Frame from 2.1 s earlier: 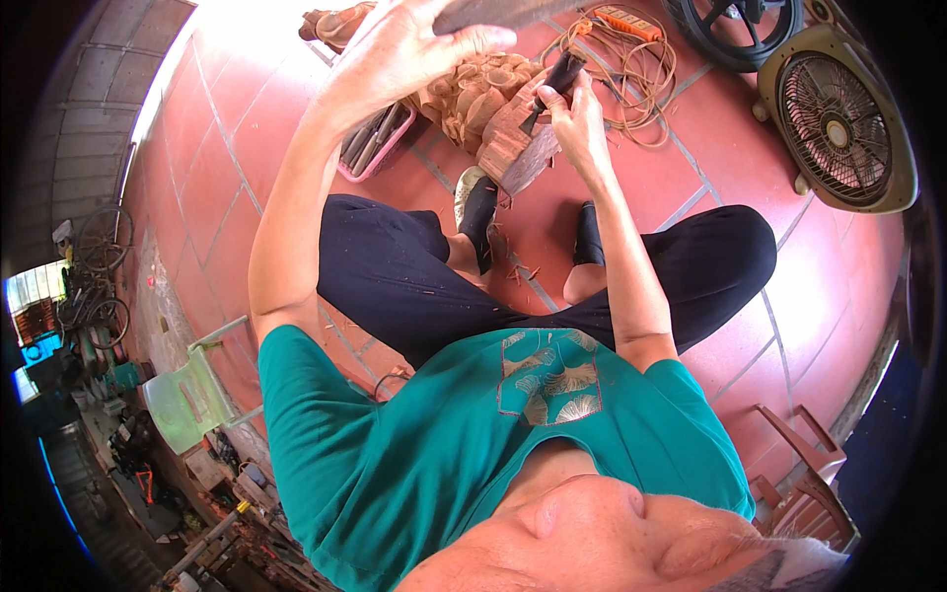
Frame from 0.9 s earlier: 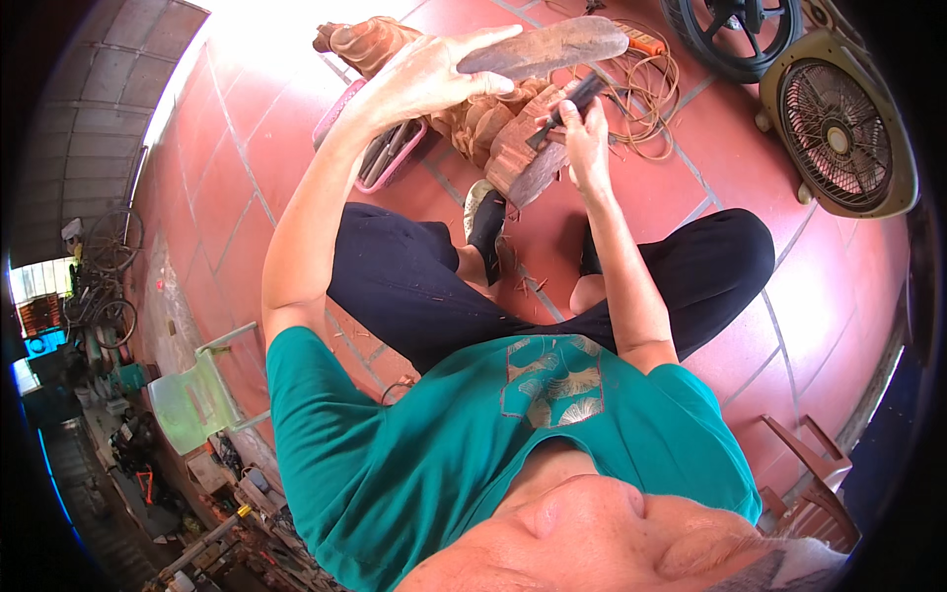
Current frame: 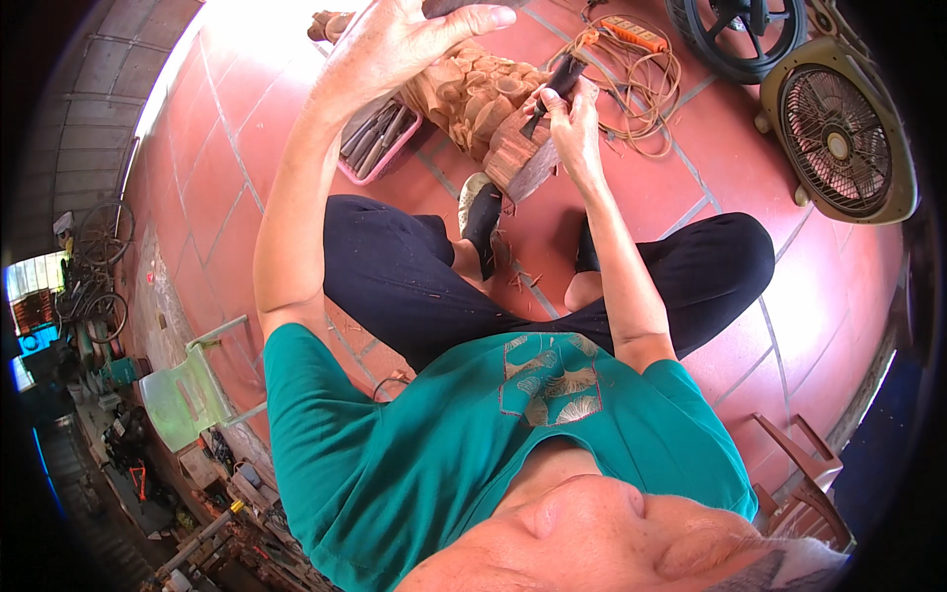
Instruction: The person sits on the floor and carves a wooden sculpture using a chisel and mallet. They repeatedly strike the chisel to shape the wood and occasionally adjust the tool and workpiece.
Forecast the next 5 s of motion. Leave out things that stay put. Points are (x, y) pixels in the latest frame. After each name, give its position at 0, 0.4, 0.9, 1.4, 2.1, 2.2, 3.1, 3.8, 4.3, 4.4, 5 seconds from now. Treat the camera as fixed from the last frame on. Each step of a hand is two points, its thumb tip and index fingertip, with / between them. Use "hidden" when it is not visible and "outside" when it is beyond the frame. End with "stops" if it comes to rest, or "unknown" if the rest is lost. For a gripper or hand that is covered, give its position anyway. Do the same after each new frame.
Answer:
flat wooden mallet: (444, 6) (482, 33) (494, 63) (465, 16) (451, 8) (449, 7) (464, 18) (422, 12) (430, 11) (432, 11) (439, 10)
left hand: (506, 22)/outside (504, 61)/(505, 4) (511, 91)/(523, 31) (496, 42)/outside (498, 22)/outside (502, 37)/outside (492, 46)/outside (490, 4)/outside outside (491, 1)/outside (500, 37)/outside
right hand: (542, 88)/(547, 82) (537, 89)/(544, 83) (566, 92)/(563, 89) (553, 86)/(556, 82) (533, 88)/(543, 80) (528, 92)/(540, 83) (542, 83)/(547, 76) (531, 83)/(540, 73) stops

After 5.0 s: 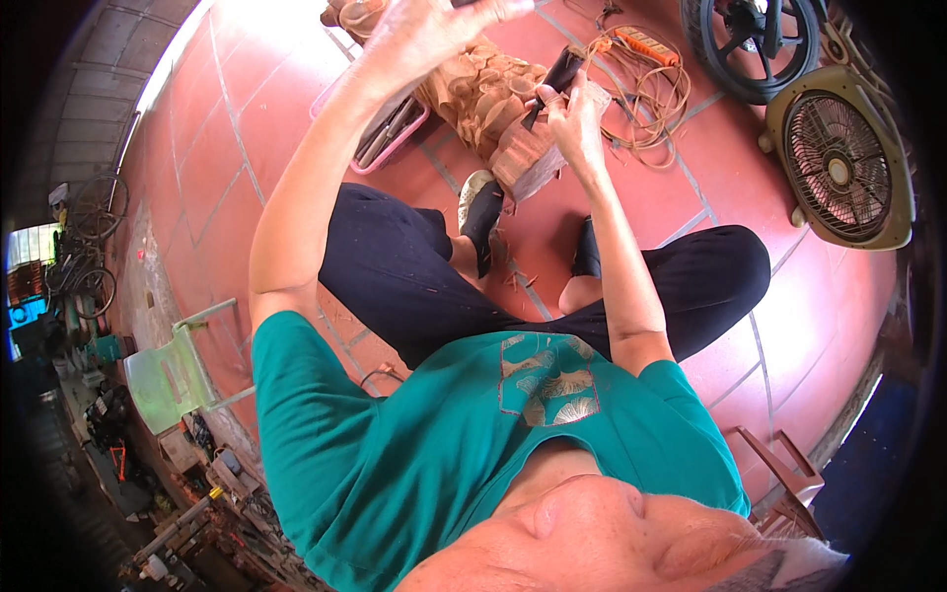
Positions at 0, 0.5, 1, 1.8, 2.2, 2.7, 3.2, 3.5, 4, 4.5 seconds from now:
flat wooden mallet: (465, 3) (483, 16) (477, 13) (485, 3) (482, 58) (403, 66) (427, 189) (437, 184) (421, 195) (440, 189)
dark-handled chisel: (556, 83) (573, 98) (557, 79) (548, 77) (574, 98) (650, 65) (636, 60) (576, 19) (480, 97) (481, 102)
left hand: (524, 35)/outside (503, 43)/outside (501, 37)/outside (512, 28)/outside (496, 81)/(499, 32) outside (438, 176)/(442, 174) (456, 183)/(453, 179) (438, 195)/(437, 191) (461, 195)/(457, 190)
right hand: (539, 87)/(552, 79) (566, 95)/(571, 87) (541, 82)/(549, 78) (529, 81)/(540, 76) (568, 90)/(574, 84) (656, 52)/(667, 57) (625, 46)/(634, 45) (553, 14)/(555, 4) (485, 122)/(470, 103) (489, 131)/(486, 107)

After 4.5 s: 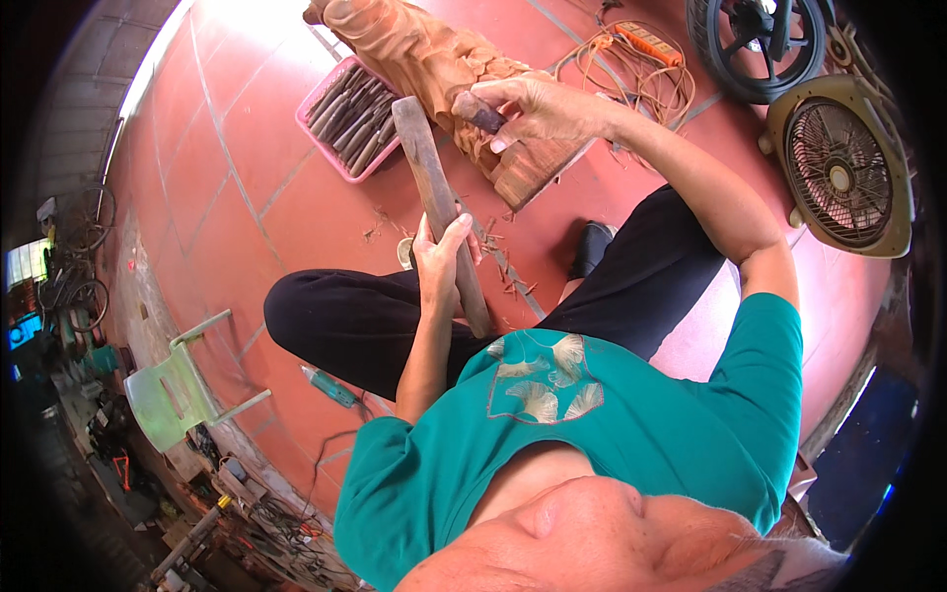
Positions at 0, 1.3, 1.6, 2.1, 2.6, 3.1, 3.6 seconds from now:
flat wooden mallet: (441, 207) (439, 202) (400, 210) (391, 211) (359, 226) (352, 236) (422, 207)
dark-handled chisel: (485, 118) (482, 131) (497, 167) (501, 126) (491, 134) (486, 140) (471, 170)
left hand: (463, 215)/(458, 207) (455, 226)/(441, 208) (428, 220)/(413, 195) (420, 225)/(403, 192) (412, 237)/(381, 197) (409, 248)/(379, 205) (448, 224)/(435, 208)
right hand: (493, 150)/(491, 124) (488, 157)/(483, 133) (513, 170)/(485, 147) (509, 157)/(479, 115) (502, 160)/(470, 127) (500, 164)/(470, 135) (496, 179)/(475, 157)

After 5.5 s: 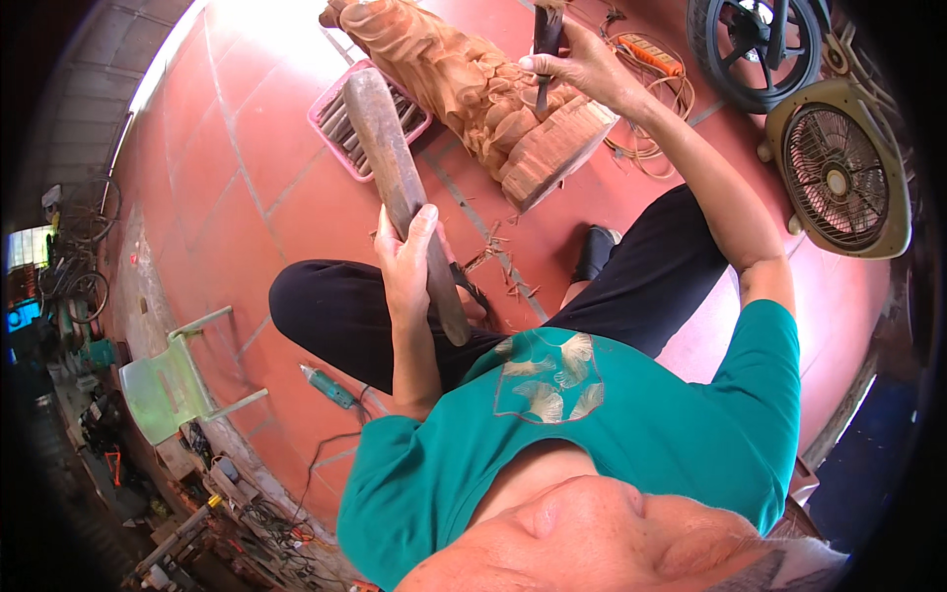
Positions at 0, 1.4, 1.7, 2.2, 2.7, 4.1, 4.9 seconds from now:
flat wooden mallet: (404, 200) (423, 67) (464, 82) (446, 67) (470, 83) (459, 67) (460, 65)
dark-handled chisel: (546, 52) (528, 77) (533, 75) (557, 62) (536, 76) (541, 70) (560, 59)
left hand: (427, 206)/(421, 190) (477, 51)/(443, 19) (495, 95)/(452, 53) (491, 58)/(469, 31) (499, 96)/(460, 60) (499, 69)/(458, 32) (506, 55)/(476, 38)
right hand: (521, 63)/(528, 42) (516, 89)/(512, 78) (517, 86)/(520, 79) (542, 64)/(541, 61) (523, 94)/(525, 76) (528, 84)/(527, 59) (543, 66)/(549, 57)

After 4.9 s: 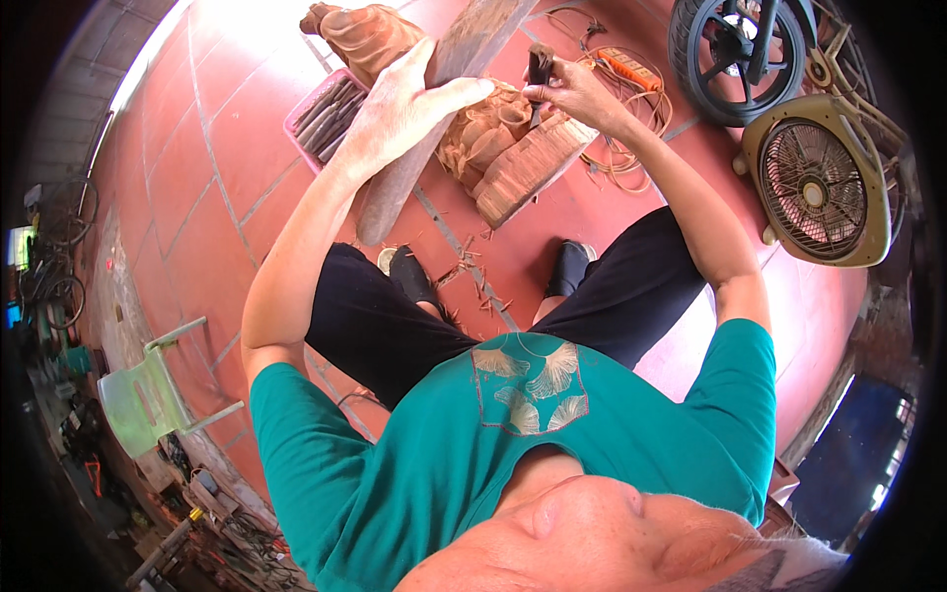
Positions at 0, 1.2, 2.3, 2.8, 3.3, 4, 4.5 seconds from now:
flat wooden mallet: (438, 92) (464, 96) (486, 82) (482, 86) (475, 76) (485, 97) (487, 91)
dark-handled chisel: (539, 81) (571, 77) (557, 90) (583, 74) (554, 88) (553, 91) (574, 80)
left hand: (486, 84)/(455, 62) (498, 113)/(463, 73) (521, 100)/(486, 64) (510, 100)/(484, 75) (508, 93)/(482, 61) (513, 114)/(479, 88) (522, 106)/(489, 73)
right hand: (522, 89)/(528, 78) (557, 82)/(557, 75) (542, 106)/(541, 80) (567, 81)/(566, 69) (542, 106)/(537, 72) (541, 108)/(545, 81) (560, 86)/(562, 74)

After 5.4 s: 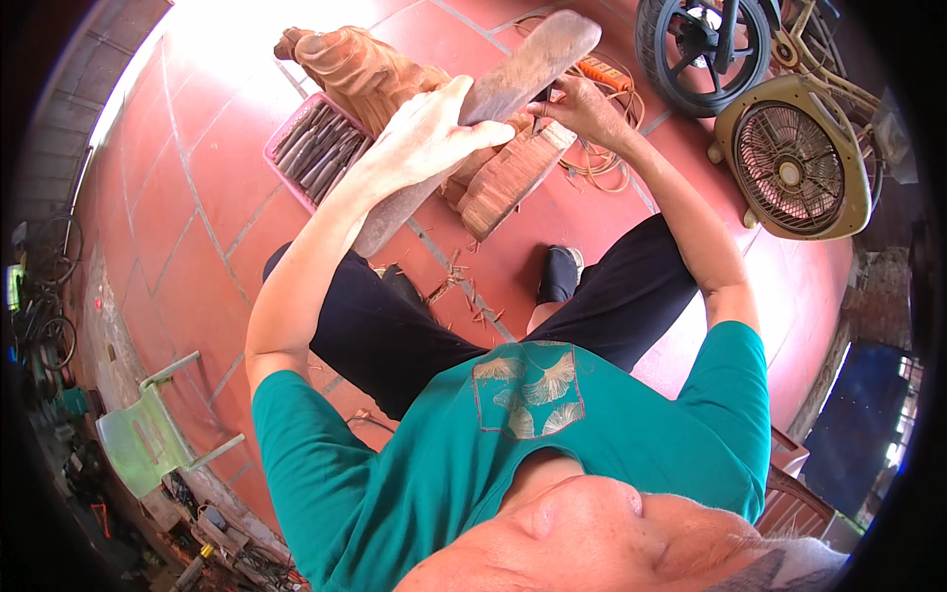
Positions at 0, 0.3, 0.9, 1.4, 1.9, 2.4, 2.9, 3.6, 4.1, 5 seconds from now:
flat wooden mallet: (476, 112) (488, 104) (476, 95) (476, 97) (466, 92) (467, 90) (463, 93) (457, 94) (441, 113) (456, 140)
dark-handled chisel: (542, 101) (541, 98) (551, 87) (535, 85) (525, 87) (534, 82) (536, 91) (530, 93) (543, 85) (524, 111)
left hand: (504, 128)/(466, 93) (516, 125)/(471, 93) (513, 107)/(474, 84) (499, 114)/(469, 89) (492, 108)/(461, 76) (484, 108)/(473, 97) (500, 99)/(475, 77) (500, 111)/(454, 92) (478, 117)/(458, 96) (475, 164)/(442, 120)
right hand: (527, 109)/(531, 90) (527, 108)/(529, 89) (539, 95)/(538, 81) (527, 100)/(530, 85) (514, 107)/(522, 86) (521, 99)/(530, 80) (524, 103)/(529, 92) (521, 105)/(524, 88) (529, 92)/(528, 81) (520, 126)/(513, 102)

